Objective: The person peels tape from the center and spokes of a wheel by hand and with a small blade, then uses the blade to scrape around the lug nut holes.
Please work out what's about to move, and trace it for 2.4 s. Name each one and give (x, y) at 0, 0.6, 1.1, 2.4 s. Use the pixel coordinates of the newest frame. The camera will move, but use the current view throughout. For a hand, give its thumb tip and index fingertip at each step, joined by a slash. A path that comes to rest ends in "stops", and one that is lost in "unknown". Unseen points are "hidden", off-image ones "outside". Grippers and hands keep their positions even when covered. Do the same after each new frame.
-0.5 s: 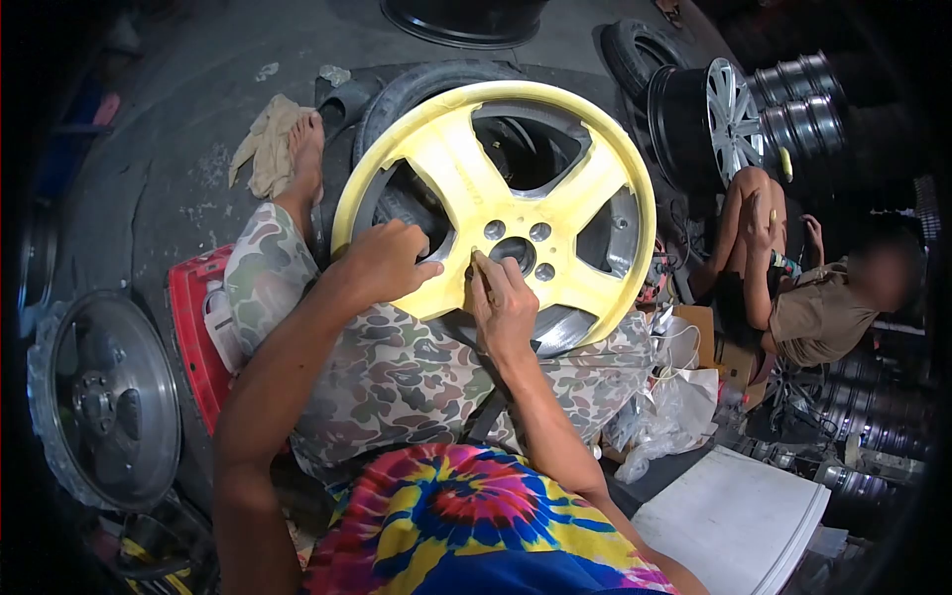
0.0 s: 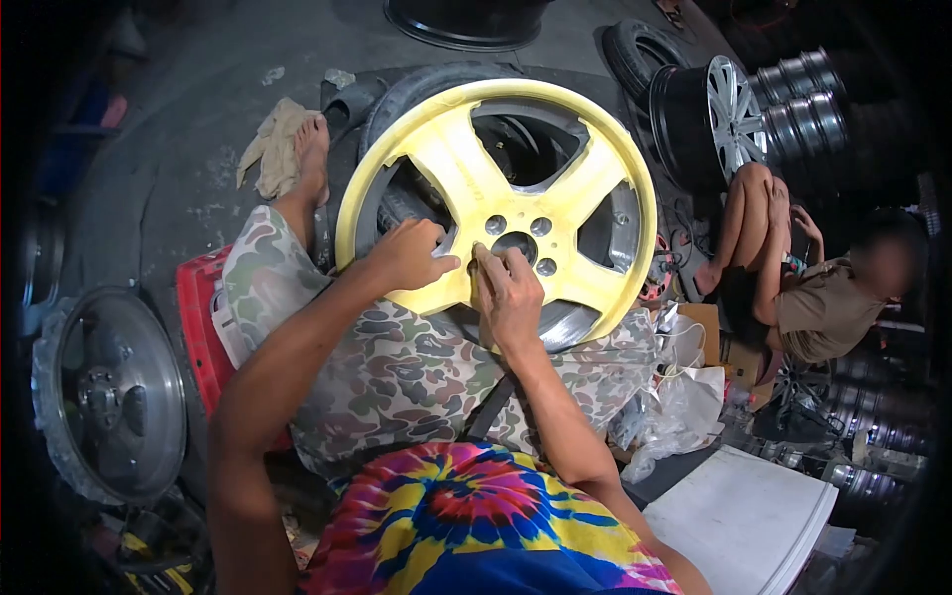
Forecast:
small blade: (478, 250) (501, 253) (484, 246) (480, 248)
left hand: (454, 264)/(432, 250) (478, 242)/(451, 225) (470, 256)/(449, 236) (473, 252)/(450, 234)
right hand: (481, 267)/(481, 247) (508, 262)/(509, 250) (494, 261)/(492, 246) (486, 256)/(487, 244)

